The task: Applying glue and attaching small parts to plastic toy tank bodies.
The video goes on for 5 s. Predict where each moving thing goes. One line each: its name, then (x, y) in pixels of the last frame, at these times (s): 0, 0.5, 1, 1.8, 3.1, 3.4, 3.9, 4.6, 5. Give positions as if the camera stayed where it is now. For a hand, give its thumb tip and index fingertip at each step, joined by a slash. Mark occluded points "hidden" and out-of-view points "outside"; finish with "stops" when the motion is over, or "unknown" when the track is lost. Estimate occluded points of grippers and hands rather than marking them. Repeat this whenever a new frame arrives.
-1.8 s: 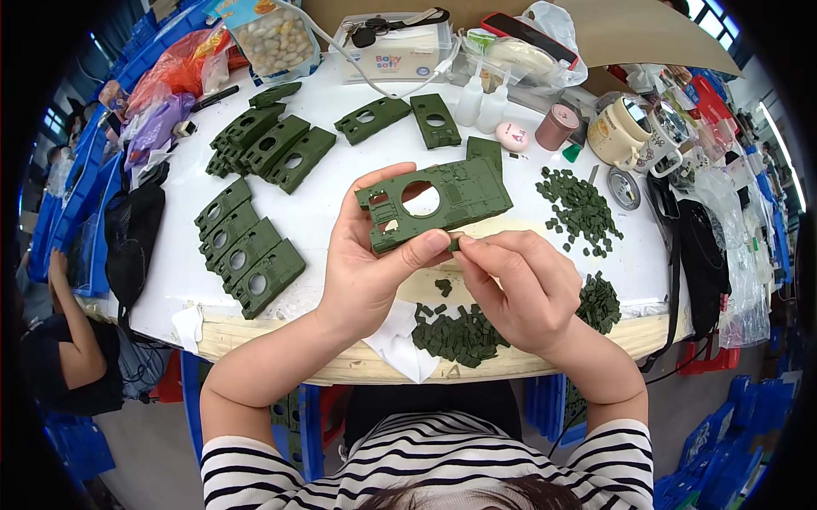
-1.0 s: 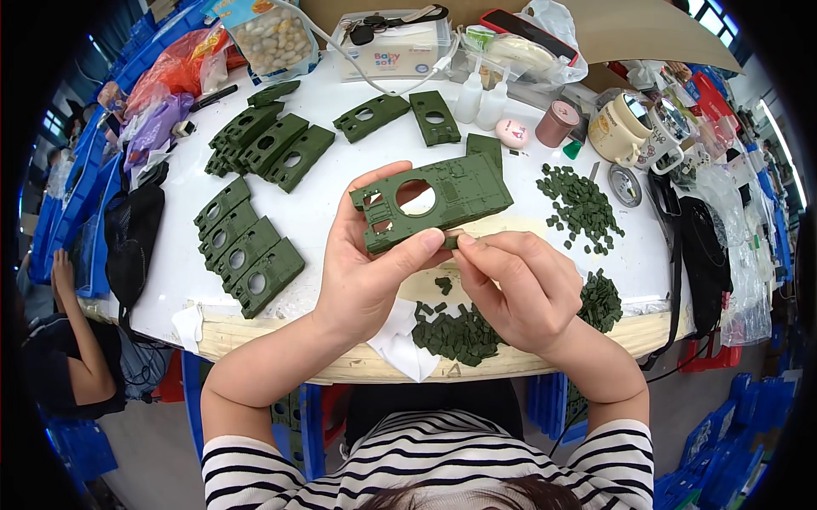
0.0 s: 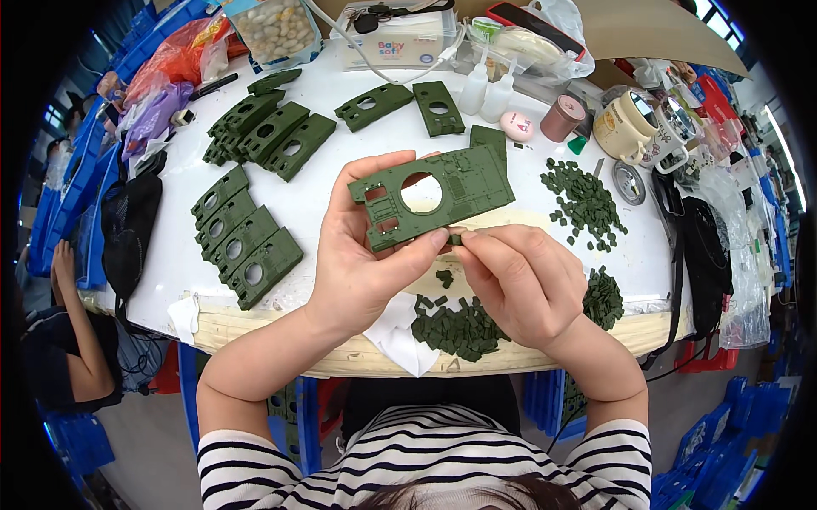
green toy tank body: (433, 196) (438, 197) (403, 146) (465, 229) (480, 268) stops
small green plastic part: (456, 238) (455, 239) (493, 224) (561, 199) (482, 262) (481, 265) (479, 263) hidden hidden
left hand: (442, 236)/(407, 157) (443, 233)/(418, 159) (401, 171)/(374, 111) (442, 236)/(452, 158) (478, 301)/(489, 198) stops
right hand: (464, 249)/(478, 233) (472, 246)/(477, 237) (449, 311)/(444, 305) (567, 212)/(559, 187) (498, 274)/(508, 267) (496, 276)/(506, 269) (496, 272)/(509, 266) (496, 276)/(509, 269) (499, 271)/(513, 261)

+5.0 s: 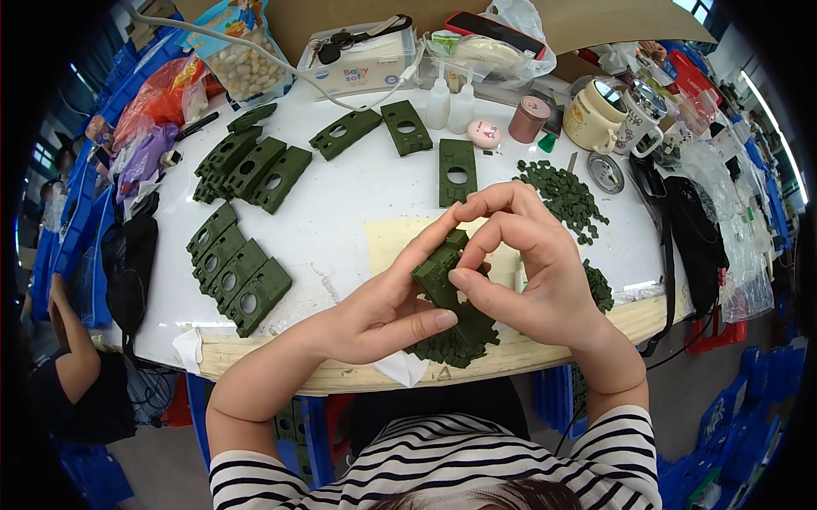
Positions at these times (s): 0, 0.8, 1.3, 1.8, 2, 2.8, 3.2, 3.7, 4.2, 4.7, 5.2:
green toy tank body: (449, 280) (423, 289) (406, 236) (414, 238) (418, 246) (402, 229) (392, 213) (401, 216) (413, 228) stops
small green plastic part: hidden hidden hidden hidden (550, 245) (463, 260) (496, 228) (484, 226) (469, 262) stops
left hand: (447, 312)/(456, 214) (394, 238)/(438, 210) (338, 186)/(420, 188) (366, 257)/(412, 190) (382, 287)/(422, 195) (424, 269)/(417, 187) (405, 235)/(402, 174) (412, 240)/(410, 176) (423, 251)/(421, 183) (428, 257)/(425, 183) unknown
right hand: (466, 278)/(478, 267) (529, 197)/(528, 188) (571, 280)/(580, 274) (572, 273)/(579, 267) (560, 245)/(564, 241) (477, 272)/(478, 259) (503, 229)/(493, 219) (493, 231)/(488, 223) (486, 266)/(491, 260) (483, 275)/(486, 268) (482, 274)/(486, 267)

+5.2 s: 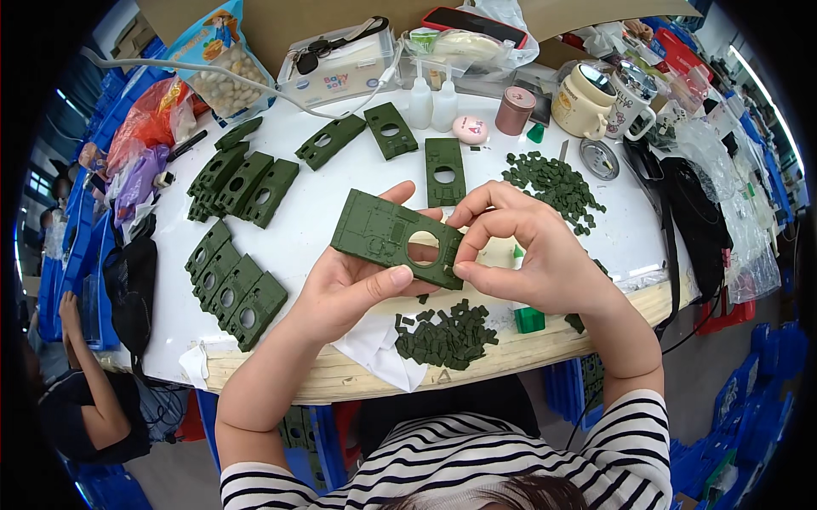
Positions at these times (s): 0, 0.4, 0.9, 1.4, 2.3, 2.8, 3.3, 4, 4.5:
green toy tank body: (399, 239) (399, 239) (399, 240) (397, 241) (385, 232) (387, 236) (387, 233) (376, 235) (358, 228)
right hand: (471, 276)/(475, 268) (467, 276)/(480, 268) (467, 275)/(483, 266) (466, 272)/(479, 254) (461, 273)/(467, 251) (461, 273)/(463, 256) (461, 274)/(463, 253) (473, 249)/(485, 242) (467, 250)/(479, 247)

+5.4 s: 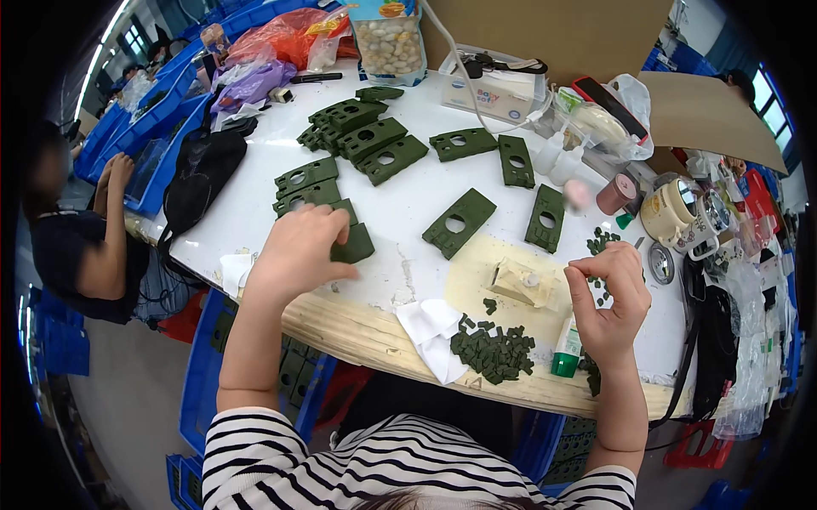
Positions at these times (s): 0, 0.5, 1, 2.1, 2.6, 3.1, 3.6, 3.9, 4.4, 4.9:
green toy tank body: (350, 245) (382, 244) (533, 247) (533, 269) (532, 289) (536, 298) (536, 306) stops
small green plastic hatch: hidden hidden hidden (572, 265) (566, 278) (562, 279) (540, 292) (538, 291) (535, 290) hidden
left hand: (351, 269)/(331, 242) (358, 285)/(340, 263) (515, 289)/(514, 220) (509, 245)/(532, 242) (523, 256)/(542, 260) (523, 275)/(538, 272) (526, 286)/(536, 283) (526, 291)/(536, 284) stops
right hand: (572, 268)/(580, 273) (618, 262)/(624, 258) (597, 275)/(599, 270) (581, 272)/(575, 257) (575, 282)/(572, 269) (571, 283)/(567, 277) (550, 300)/(556, 294) stops

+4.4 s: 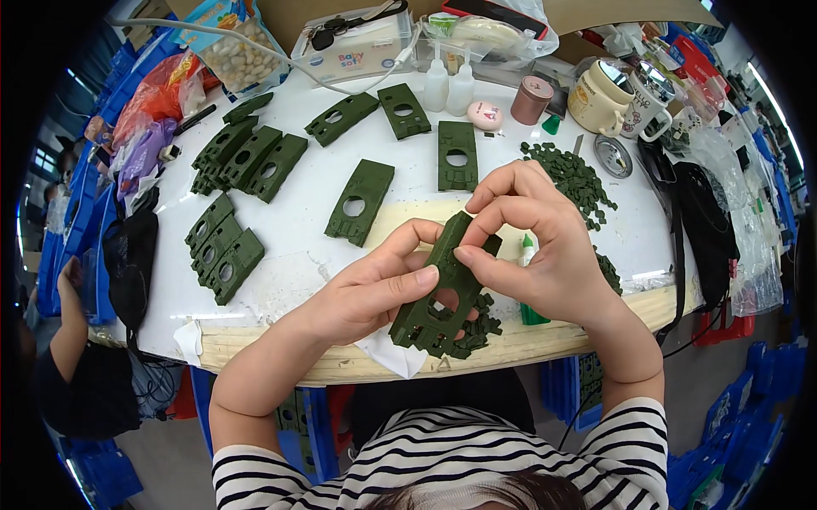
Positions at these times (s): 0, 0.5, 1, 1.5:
right hand: (473, 257)/(484, 250) (472, 255)/(483, 248) (472, 254)/(484, 244) (473, 250)/(475, 230)

